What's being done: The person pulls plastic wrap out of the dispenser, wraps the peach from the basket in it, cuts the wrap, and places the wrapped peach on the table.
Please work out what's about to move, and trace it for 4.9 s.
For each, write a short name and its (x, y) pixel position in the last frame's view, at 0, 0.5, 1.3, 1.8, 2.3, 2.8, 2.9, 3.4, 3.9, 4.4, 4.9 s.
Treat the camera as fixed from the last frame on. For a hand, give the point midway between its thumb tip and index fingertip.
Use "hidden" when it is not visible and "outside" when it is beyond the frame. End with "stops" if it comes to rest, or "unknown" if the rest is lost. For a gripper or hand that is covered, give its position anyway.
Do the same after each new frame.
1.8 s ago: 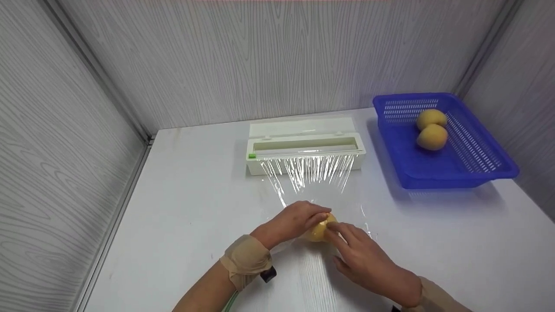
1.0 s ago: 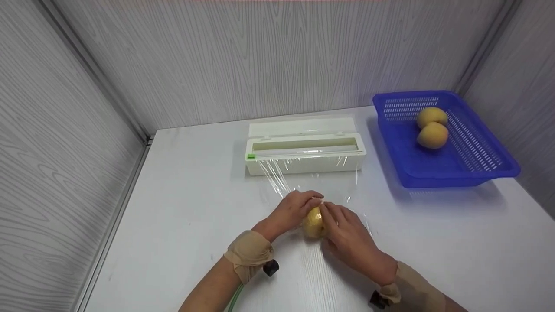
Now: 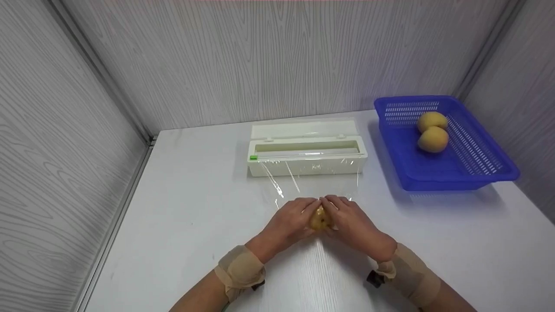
yellow-red peach: (320, 218) (319, 212) (315, 201) (314, 196) (317, 195) (316, 192) (314, 191) (314, 187) (315, 183) stops
clear plastic wrap sheet: (317, 186) (315, 184) (311, 183) (312, 181) (314, 179) stops
left hand: (316, 210) (316, 204) (308, 198) (310, 193) (314, 194) (311, 189) (311, 189) (310, 181) stops
right hand: (318, 210) (316, 204) (316, 197) (317, 191) (317, 188) (315, 182) (315, 184) (313, 183) (311, 179) stops

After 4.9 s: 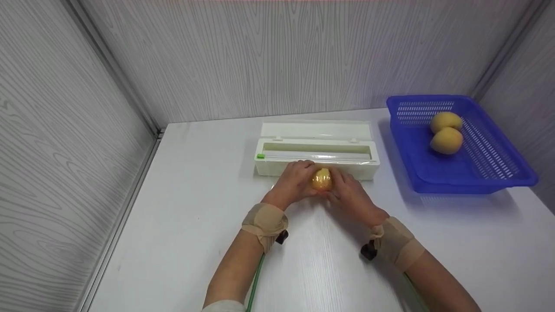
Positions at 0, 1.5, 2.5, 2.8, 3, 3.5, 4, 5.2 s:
clear plastic wrap sheet: (321, 175) (307, 182) (289, 188) stops
left hand: (320, 176) (296, 175) (268, 151) (267, 151) (266, 151) (263, 153) stops
right hand: (319, 176) (320, 176) (270, 151) (263, 150) (260, 149) (261, 153) (261, 152) (265, 154)

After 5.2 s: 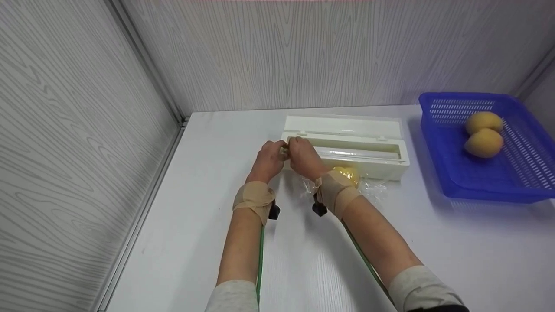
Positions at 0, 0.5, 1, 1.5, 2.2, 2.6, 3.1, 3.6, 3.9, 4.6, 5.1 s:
green slide cutter: (285, 151) (285, 151) (288, 151) (299, 152) (302, 152) (303, 151) (308, 152) (341, 154) (350, 155) (372, 157) (375, 157)
right hand: (288, 147) (289, 147) (292, 148) (301, 147) (303, 147) (303, 146) (307, 147) (339, 150) (350, 151) (372, 150) (373, 153)

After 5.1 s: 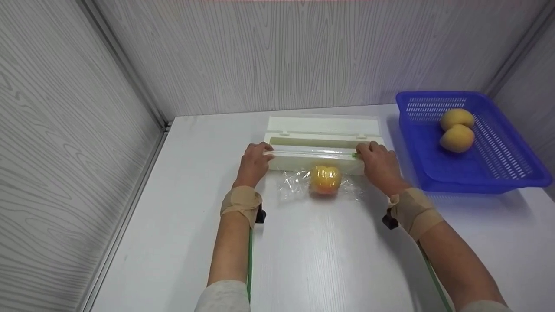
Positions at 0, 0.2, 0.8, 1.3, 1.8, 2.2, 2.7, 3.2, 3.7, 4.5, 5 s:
green slide cutter: (356, 155) (356, 156) (360, 155) (360, 156) (361, 156) (362, 157) (375, 156) hidden hidden (380, 156) (380, 156)
left hand: (269, 149) (269, 149) (273, 146) (272, 147) (264, 141) (286, 151) (285, 151) (284, 151) (285, 150) (314, 166) (318, 170)
right hand: (354, 151) (352, 151) (350, 151) (352, 151) (352, 151) (353, 151) (368, 149) (374, 148) (372, 148) (326, 170) (320, 172)

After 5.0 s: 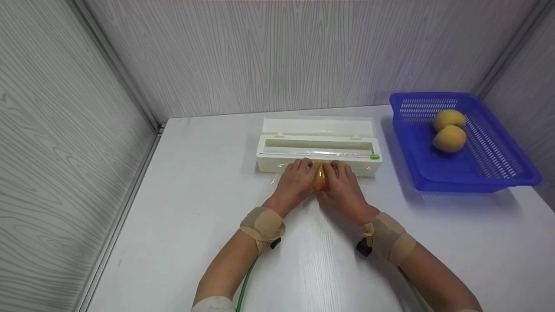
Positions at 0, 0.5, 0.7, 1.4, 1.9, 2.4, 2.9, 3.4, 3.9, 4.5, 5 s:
yellow-red peach: (320, 178) (324, 177) (324, 179) (325, 178) (324, 177) (323, 179) (321, 187) (320, 192) (321, 201) (327, 199) (331, 193)
clear plastic wrap sheet: (320, 176) (324, 174) (329, 177) (331, 176) (329, 176) (326, 177) (323, 182) (322, 188) (321, 200) (328, 198) (329, 192)
left hand: (314, 171) (316, 172) (318, 173) (320, 173) (318, 173) (315, 175) (312, 183) (313, 190) (314, 200) (322, 196) (325, 183)
right hand: (316, 173) (326, 165) (359, 144) (371, 154) (371, 154) (330, 182) (327, 185) (326, 190) (322, 202) (322, 198) (326, 195)

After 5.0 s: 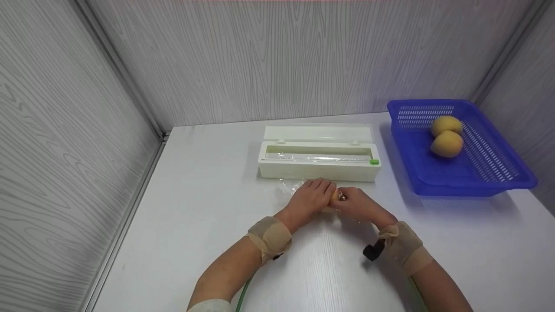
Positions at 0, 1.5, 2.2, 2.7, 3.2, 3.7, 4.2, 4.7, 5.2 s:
yellow-red peach: (331, 198) (336, 179) (345, 181) (343, 178) (358, 183) (356, 182) (352, 183) (348, 185) (348, 188)
clear plastic wrap sheet: (330, 197) (342, 179) (348, 181) (347, 179) (361, 183) (356, 193) (353, 189) stops
left hand: (326, 188) (331, 172) (342, 176) (340, 171) (359, 176) (356, 177) (355, 174) stops
right hand: (327, 199) (353, 169) (358, 167) (353, 171) (370, 162) (358, 162) (347, 168) (354, 161) (356, 158)

